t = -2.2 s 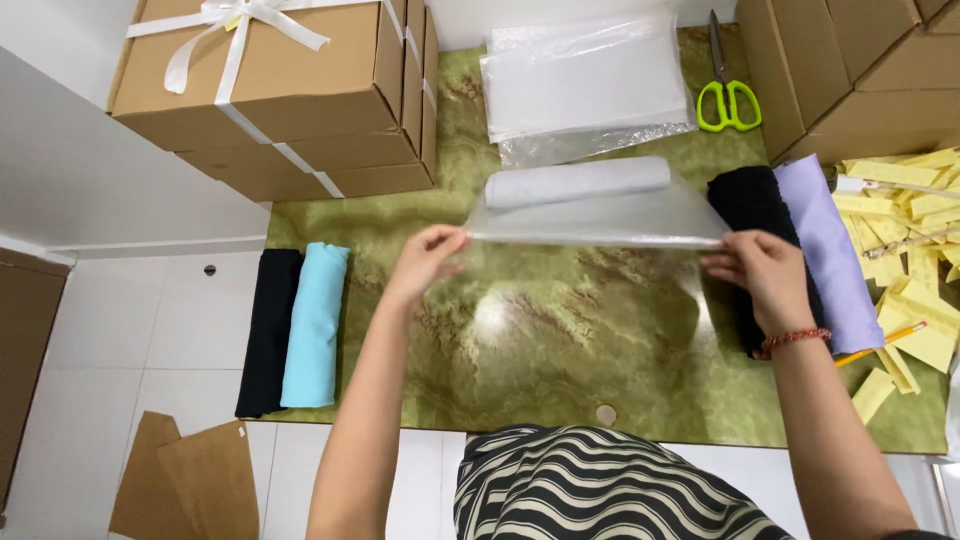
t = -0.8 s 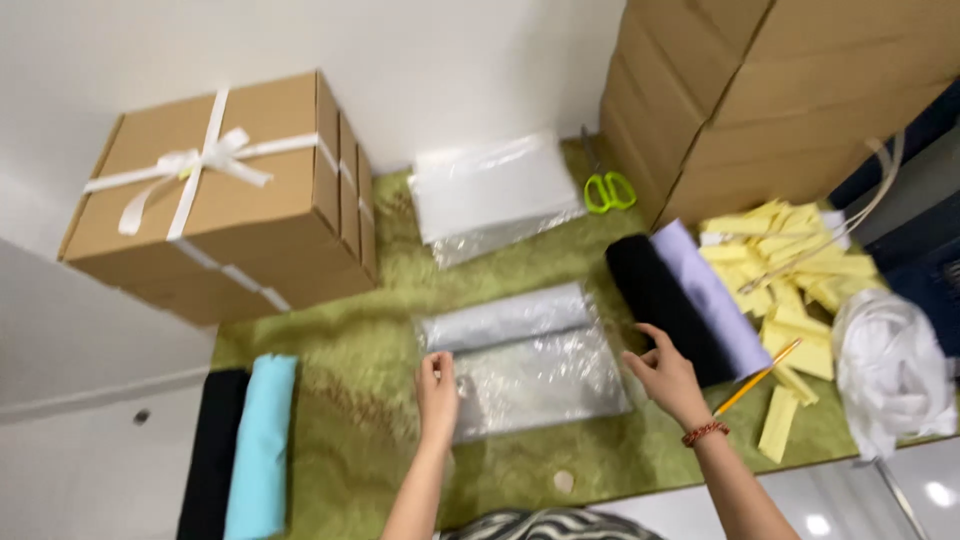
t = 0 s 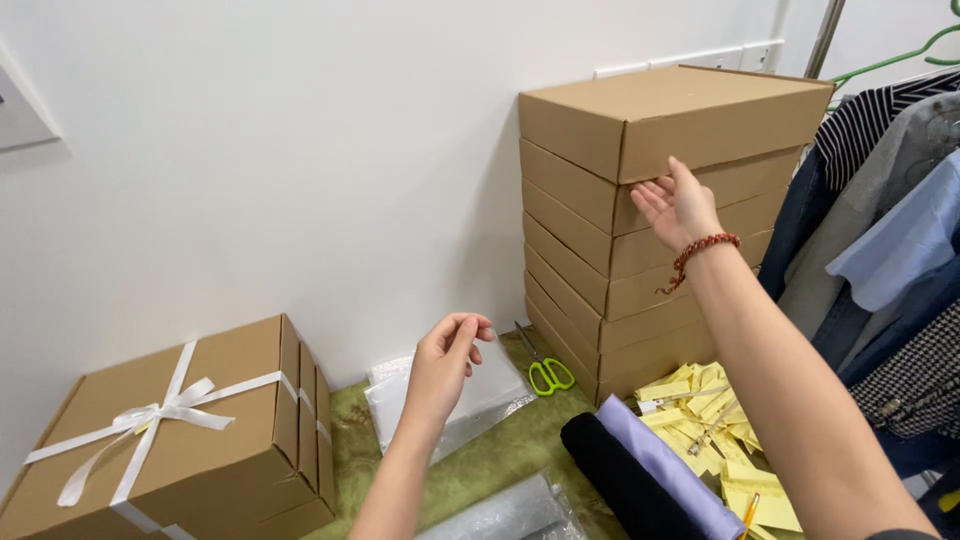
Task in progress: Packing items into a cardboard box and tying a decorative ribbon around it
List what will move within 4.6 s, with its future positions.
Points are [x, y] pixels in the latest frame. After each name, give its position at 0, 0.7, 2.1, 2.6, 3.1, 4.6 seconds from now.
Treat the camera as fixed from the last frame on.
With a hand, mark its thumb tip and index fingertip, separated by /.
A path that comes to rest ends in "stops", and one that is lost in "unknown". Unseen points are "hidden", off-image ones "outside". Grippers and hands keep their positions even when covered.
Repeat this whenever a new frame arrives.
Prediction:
brown cardboard mailer box: [670, 120] [662, 116] [526, 308] [477, 439] [486, 447] [475, 449]
left hand: [472, 321]/[492, 327] [460, 301]/[476, 305] [390, 447]/[377, 426] [363, 526]/outside [349, 511]/[372, 532] outside
right hand: [670, 159]/[660, 177] [640, 111]/[710, 146] [618, 388]/[627, 387] [556, 483]/[577, 503] [575, 472]/[577, 482] [516, 434]/[507, 432]

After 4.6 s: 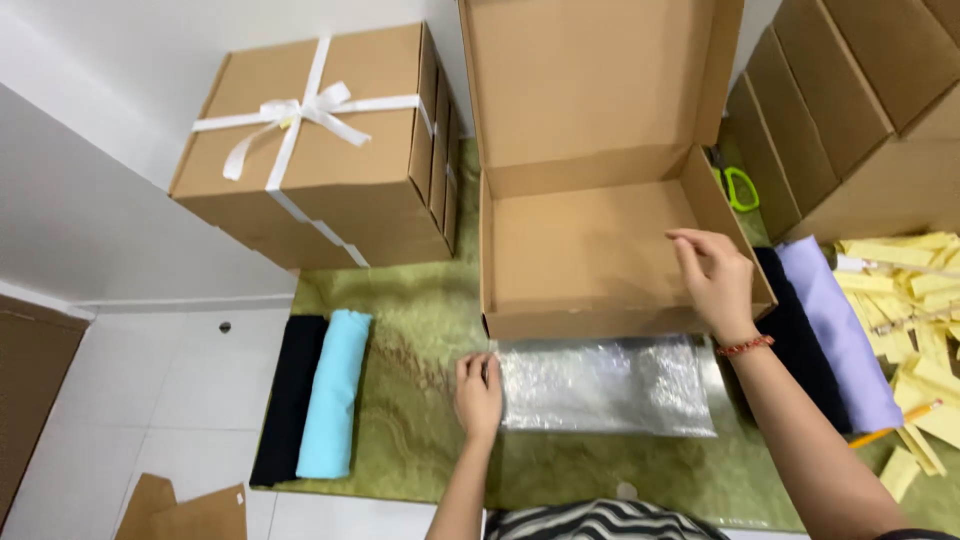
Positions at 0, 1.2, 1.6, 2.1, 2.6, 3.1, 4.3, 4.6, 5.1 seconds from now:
clear plastic bag with rolled gray cloth: [603, 386] [603, 393] [614, 420] [616, 423] [618, 416] [632, 330] [605, 253] stops
left hand: [493, 359]/[490, 358] [492, 409]/[477, 388] [505, 463]/[494, 455] [522, 370]/[507, 380] [521, 369]/[509, 375] [523, 294]/[510, 297] [525, 226]/[497, 210] [493, 283]/[468, 261] [485, 302]/[476, 291]
right hand: [679, 239]/[667, 234] [714, 453]/[718, 459] [729, 486]/[757, 501] [721, 387]/[730, 398] [708, 380]/[720, 380] [758, 276]/[748, 275] [713, 144]/[715, 146] [733, 82]/[745, 81] [732, 126]/[734, 155]

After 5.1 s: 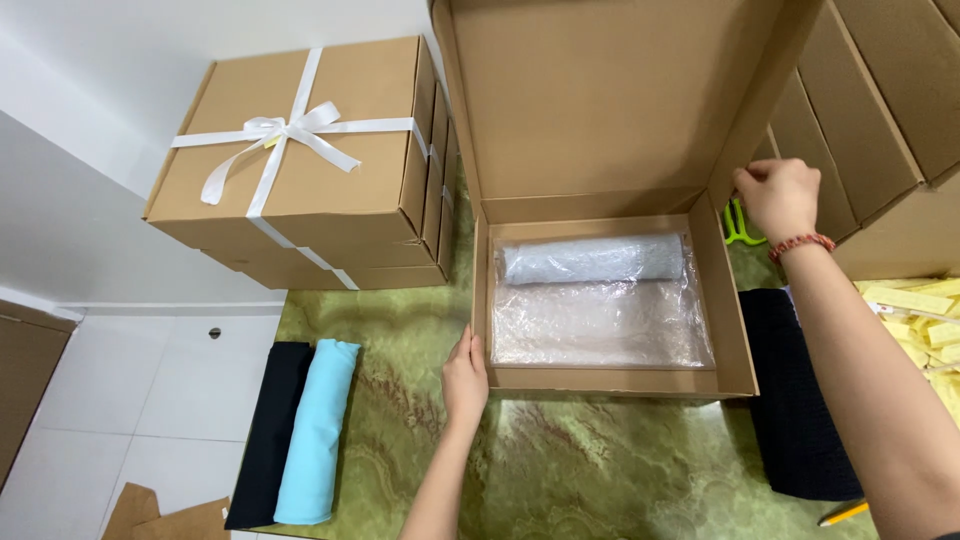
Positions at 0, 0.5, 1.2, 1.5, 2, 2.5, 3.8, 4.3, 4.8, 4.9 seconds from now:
brown cardboard mailer box: [603, 247] [616, 250] [629, 332] [619, 334] [609, 330] [610, 330] [650, 360] [673, 402] [656, 384] [658, 387]
left hand: [477, 341]/[468, 327] [473, 337]/[468, 322] [436, 358]/[473, 348] [459, 362]/[480, 350] [477, 369]/[465, 348] [495, 326]/[478, 324] [411, 302]/[449, 294] [366, 310]/[409, 300] [374, 323]/[400, 280] [375, 325]/[401, 281]
right hand: [741, 168]/[742, 199] [790, 198]/[793, 218] [809, 422]/[797, 366] [776, 449]/[759, 404] [722, 469]/[726, 407] [717, 329]/[724, 332] [879, 270]/[813, 264] outside/[875, 244] outside/[846, 231] outside/[848, 231]

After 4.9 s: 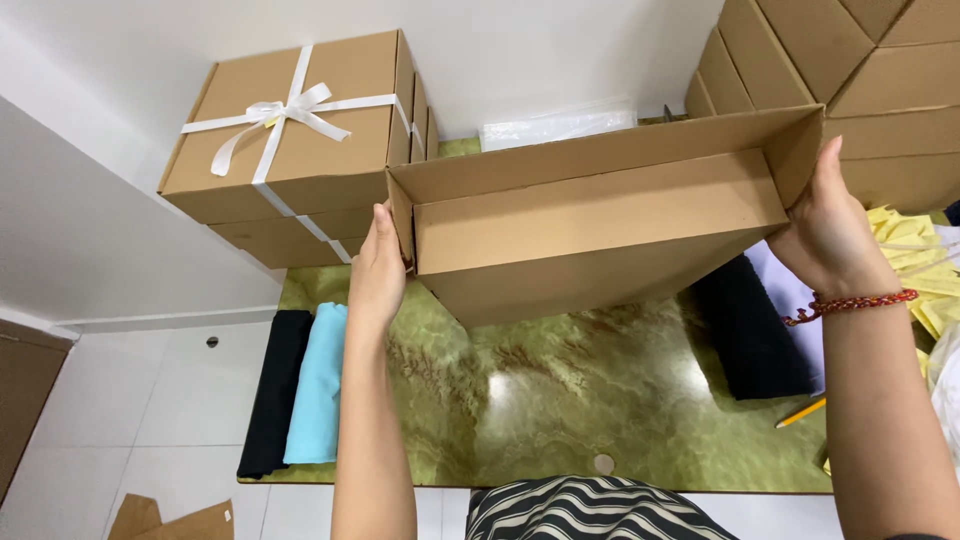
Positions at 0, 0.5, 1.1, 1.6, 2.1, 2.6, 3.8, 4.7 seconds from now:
brown cardboard mailer box: [600, 218] [603, 213] [602, 230] [602, 249] [584, 275] [567, 268] [561, 287] [561, 287]
left hand: [377, 205]/[397, 195] [383, 194]/[396, 190] [384, 196]/[423, 191] [423, 281]/[404, 247] [440, 337]/[430, 329] [463, 332]/[450, 332] [766, 388]/[769, 339] [861, 460]/[861, 444]
right hand: [830, 135]/[753, 122] [833, 130]/[756, 117] [849, 132]/[757, 125] [770, 242]/[776, 195] [729, 323]/[728, 311] [675, 320]/[694, 316] [926, 448]/[925, 436] [925, 420]/[928, 421]

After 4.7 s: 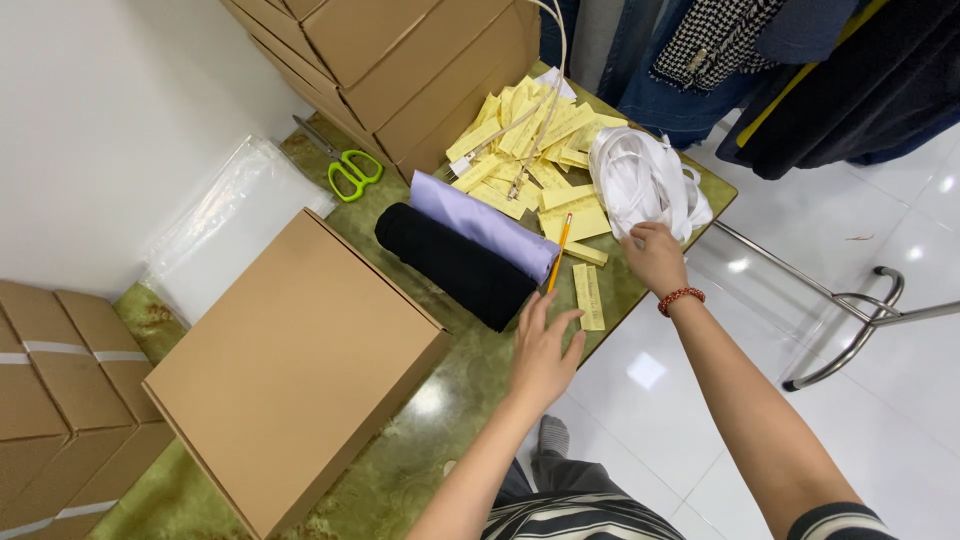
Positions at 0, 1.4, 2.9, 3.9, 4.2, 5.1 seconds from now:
long white ribbon: [642, 222] [543, 348] outside outside outside outside
left hand: [580, 331]/[578, 314] [516, 296]/[538, 278] outside outside outside outside
right hand: [624, 237]/[630, 232] [552, 346]/[600, 303] outside [593, 428]/[597, 421] outside outside

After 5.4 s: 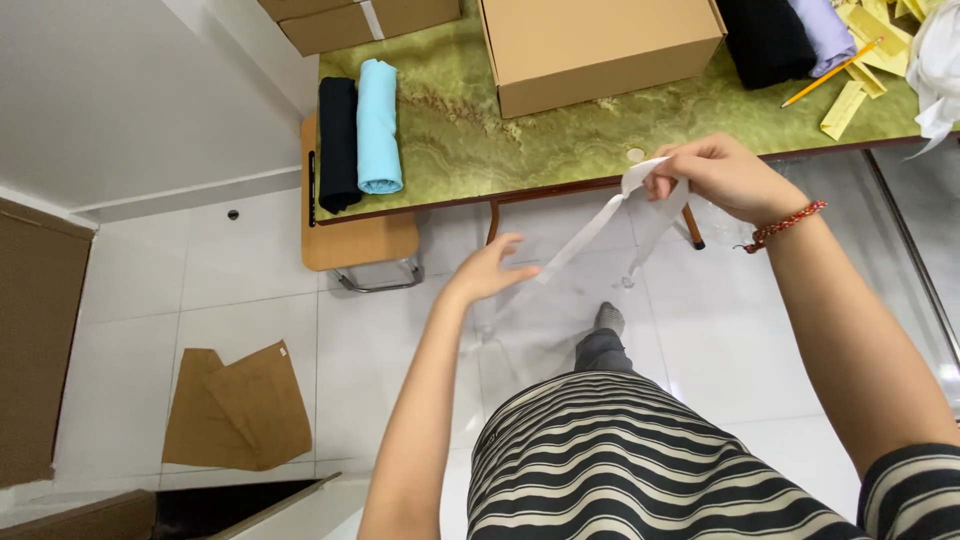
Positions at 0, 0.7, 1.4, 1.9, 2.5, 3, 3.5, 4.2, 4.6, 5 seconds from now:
long white ribbon: [612, 207] [640, 182] [607, 222] [596, 222] [598, 198] [649, 96] [641, 39] [598, 6] outside [589, 11]
left hand: [538, 271]/[521, 240] [574, 219]/[572, 229] [614, 215]/[610, 215] [599, 221]/[599, 221] [577, 206]/[578, 207] [569, 104]/[558, 119] [544, 60]/[534, 79] [492, 26]/[489, 40] [484, 11]/[478, 27] [475, 25]/[476, 41]
right hand: [660, 171]/[667, 200] [712, 157]/[720, 157] [601, 184]/[603, 209] [584, 194]/[585, 225] [616, 190]/[627, 201] [731, 80]/[757, 95] [745, 14]/[759, 26] outside outside outside/[694, 0]

